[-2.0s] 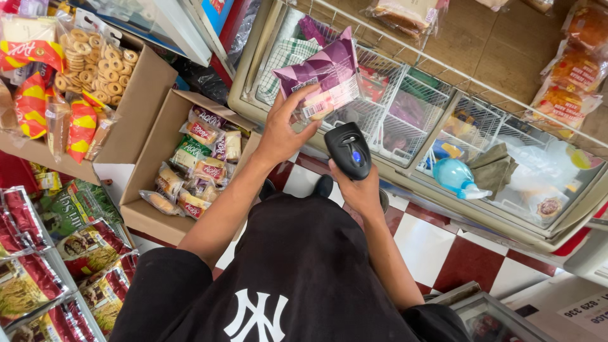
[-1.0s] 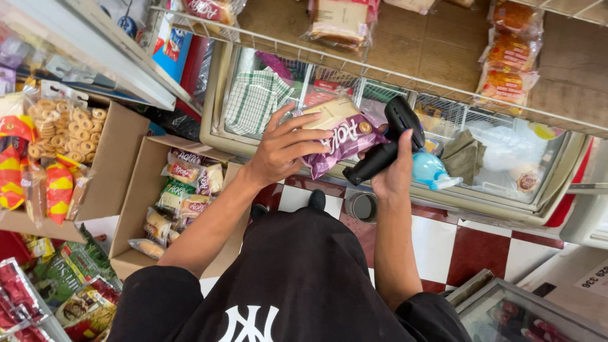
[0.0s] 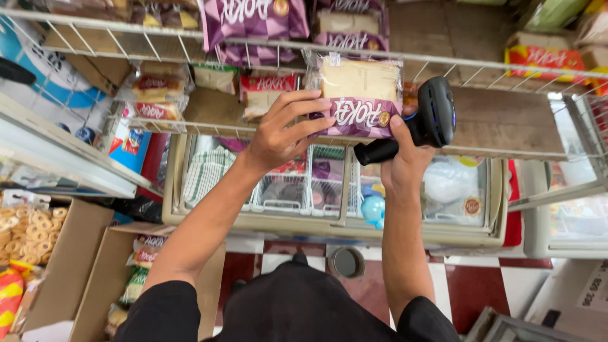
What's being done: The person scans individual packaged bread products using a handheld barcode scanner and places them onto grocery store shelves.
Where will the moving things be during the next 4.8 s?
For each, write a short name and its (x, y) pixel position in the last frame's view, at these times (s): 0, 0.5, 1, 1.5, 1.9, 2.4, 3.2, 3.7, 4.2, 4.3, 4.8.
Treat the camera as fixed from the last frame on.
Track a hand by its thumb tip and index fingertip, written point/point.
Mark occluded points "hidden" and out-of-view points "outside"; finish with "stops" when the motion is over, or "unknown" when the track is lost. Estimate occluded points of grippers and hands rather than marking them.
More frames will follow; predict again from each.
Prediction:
black handheld barcode scanner: (430, 114) (432, 36) (390, 26) (372, 27) (366, 25) (368, 27) (270, 170) (203, 229) (203, 253) (201, 256) (194, 241)
purple Aoka sandwich bread pack: (358, 96) (358, 29) (345, 13) (336, 1) outside outside outside hidden hidden hidden hidden
clear red-label Aoka bread pack: (150, 283) (150, 283) (150, 283) (150, 283) (150, 283) (150, 283) (150, 283) (150, 283) (150, 283) (150, 283) (98, 282)
left hand: (319, 127)/(330, 118) (332, 43)/(330, 31) (320, 39)/(328, 24) (340, 60)/(326, 23) (340, 55)/(326, 14) (340, 58)/(331, 12) (225, 190)/(226, 188) (167, 267)/(170, 266) (206, 286)/(190, 281) (205, 285)/(190, 279) (167, 269)/(169, 272)
right hand: (394, 122)/(416, 107) (397, 50)/(418, 34) (386, 47)/(402, 29) (365, 51)/(377, 20) (363, 49)/(373, 22) (357, 48)/(375, 13) (256, 180)/(257, 172) (200, 246)/(204, 245) (202, 266)/(209, 263) (200, 268)/(206, 264) (190, 256)/(193, 250)

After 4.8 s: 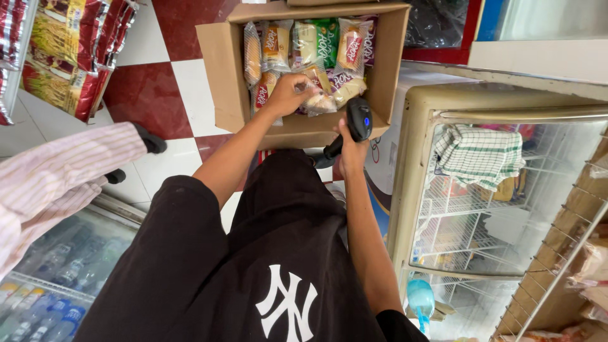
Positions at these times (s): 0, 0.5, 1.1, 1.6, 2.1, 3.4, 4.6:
black handheld barcode scanner: (358, 120) (402, 124) (499, 191) (522, 233) (527, 241) (501, 250) (524, 295)
clear red-label Aoka bread pack: (317, 90) (368, 114) (481, 152) (525, 189) (532, 196) (542, 176) (577, 308)
left hand: (318, 91)/(313, 89) (367, 75)/(353, 88) (461, 164)/(478, 110) (500, 219)/(528, 148) (504, 223)/(537, 155) (519, 199)/(522, 131) (501, 279)/(564, 298)
right hand: (341, 123)/(345, 117) (378, 129)/(393, 120) (480, 187)/(492, 169) (490, 214)/(522, 213) (493, 222)/(528, 221) (466, 252)/(477, 231) (512, 279)/(530, 280)

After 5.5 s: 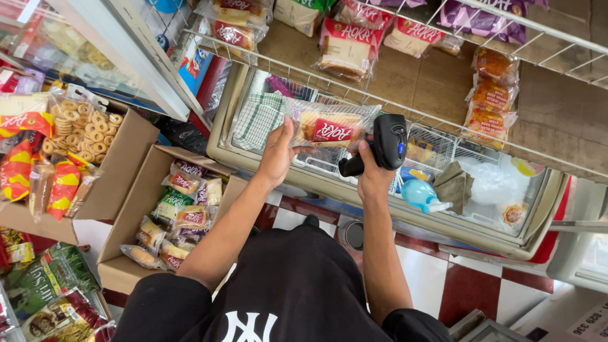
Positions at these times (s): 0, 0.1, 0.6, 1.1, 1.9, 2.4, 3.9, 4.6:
black handheld barcode scanner: (389, 142) (393, 141) (442, 135) (523, 77) outside outside (356, 24) (228, 177)
clear red-label Aoka bread pack: (330, 126) (331, 125) (370, 109) (446, 19) outside outside hidden hidden
left hand: (286, 119)/(313, 124) (288, 117)/(312, 120) (319, 98)/(337, 107) (409, 43)/outside outside outside (286, 27)/(290, 28) (206, 217)/(203, 218)
right hand: (362, 145)/(372, 135) (365, 144)/(374, 135) (411, 130)/(421, 127) (480, 71)/(506, 62) outside outside (331, 48)/(331, 40) (223, 188)/(224, 185)

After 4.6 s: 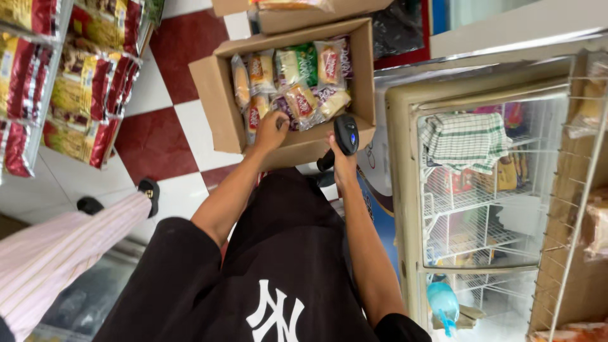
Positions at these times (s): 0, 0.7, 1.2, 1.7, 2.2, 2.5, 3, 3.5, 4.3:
black handheld barcode scanner: (346, 135) (339, 133) (341, 133) (364, 138) (406, 147) (426, 192) (496, 253) (513, 275) (524, 282)
clear red-label Aoka bread pack: (300, 102) (300, 102) (314, 95) (332, 89) (365, 127) (407, 173) (515, 238) (534, 241) (528, 245)
left hand: (289, 121)/(286, 117) (301, 98)/(286, 98) (298, 79)/(289, 76) (321, 94)/(320, 93) (350, 88)/(348, 90) (418, 117)/(422, 119) (485, 217)/(493, 193) (498, 222)/(503, 194) (495, 238)/(506, 216)
right hand: (332, 138)/(334, 131) (325, 135)/(330, 129) (326, 135)/(330, 130) (347, 138)/(351, 134) (387, 145)/(394, 138) (405, 189)/(418, 174) (469, 233)/(490, 232) (487, 250)/(506, 255) (497, 254)/(514, 262)

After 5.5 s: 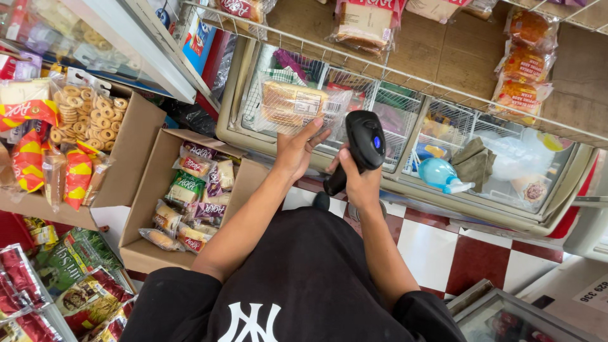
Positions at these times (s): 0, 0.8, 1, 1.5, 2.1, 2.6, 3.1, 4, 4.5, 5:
black handheld barcode scanner: (364, 141) (381, 135) (421, 117) (516, 49) outside outside outside outside (323, 30) (230, 159)
clear red-label Aoka bread pack: (300, 105) (314, 110) (341, 99) (403, 60) outside outside outside outside hidden hidden
left hand: (318, 122)/(314, 107) (329, 118)/(315, 91) (339, 110)/(337, 79) (364, 107)/(374, 48) outside outside outside outside (271, 24)/(271, 15) (204, 200)/(205, 201)
right hand: (343, 151)/(344, 145) (354, 145)/(353, 141) (380, 132)/(394, 112) (453, 66)/(483, 37) outside outside outside outside (301, 51)/(298, 25) (223, 172)/(220, 167)

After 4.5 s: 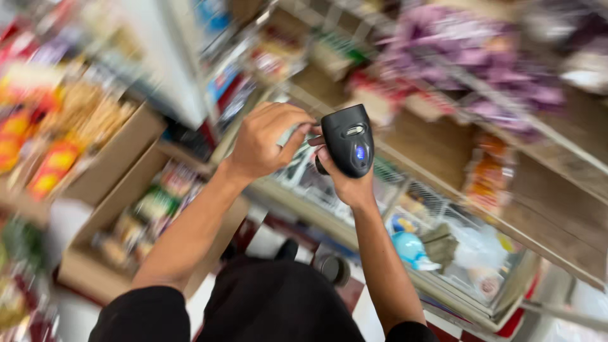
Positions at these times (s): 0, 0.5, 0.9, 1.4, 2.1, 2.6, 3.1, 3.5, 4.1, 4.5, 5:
black handheld barcode scanner: (348, 141) (219, 201) (212, 213) (230, 208) (302, 193) (341, 224) (365, 212) (367, 205) (360, 205) (354, 202) (348, 200)
clear red-label Aoka bread pack: (180, 187) (180, 187) (180, 187) (195, 184) (258, 173) (316, 183) (327, 191) (334, 182) (328, 159) (320, 166) (301, 150)
left hand: (306, 126)/(309, 120) (176, 232)/(177, 232) (190, 221)/(188, 218) (205, 192)/(203, 196) (255, 198)/(250, 197) (310, 193)/(304, 161) (312, 208)/(321, 196) (318, 203)/(328, 188) (317, 185)/(318, 166) (313, 179)/(316, 169) (307, 164)/(306, 149)
right hand: (323, 150)/(328, 129) (208, 211)/(206, 205) (202, 223)/(203, 219) (217, 215)/(221, 209) (286, 197)/(292, 184) (320, 220)/(326, 221) (347, 209)/(356, 197) (336, 199)/(350, 194) (328, 200)/(353, 184) (328, 199)/(345, 182) (329, 203)/(331, 196)

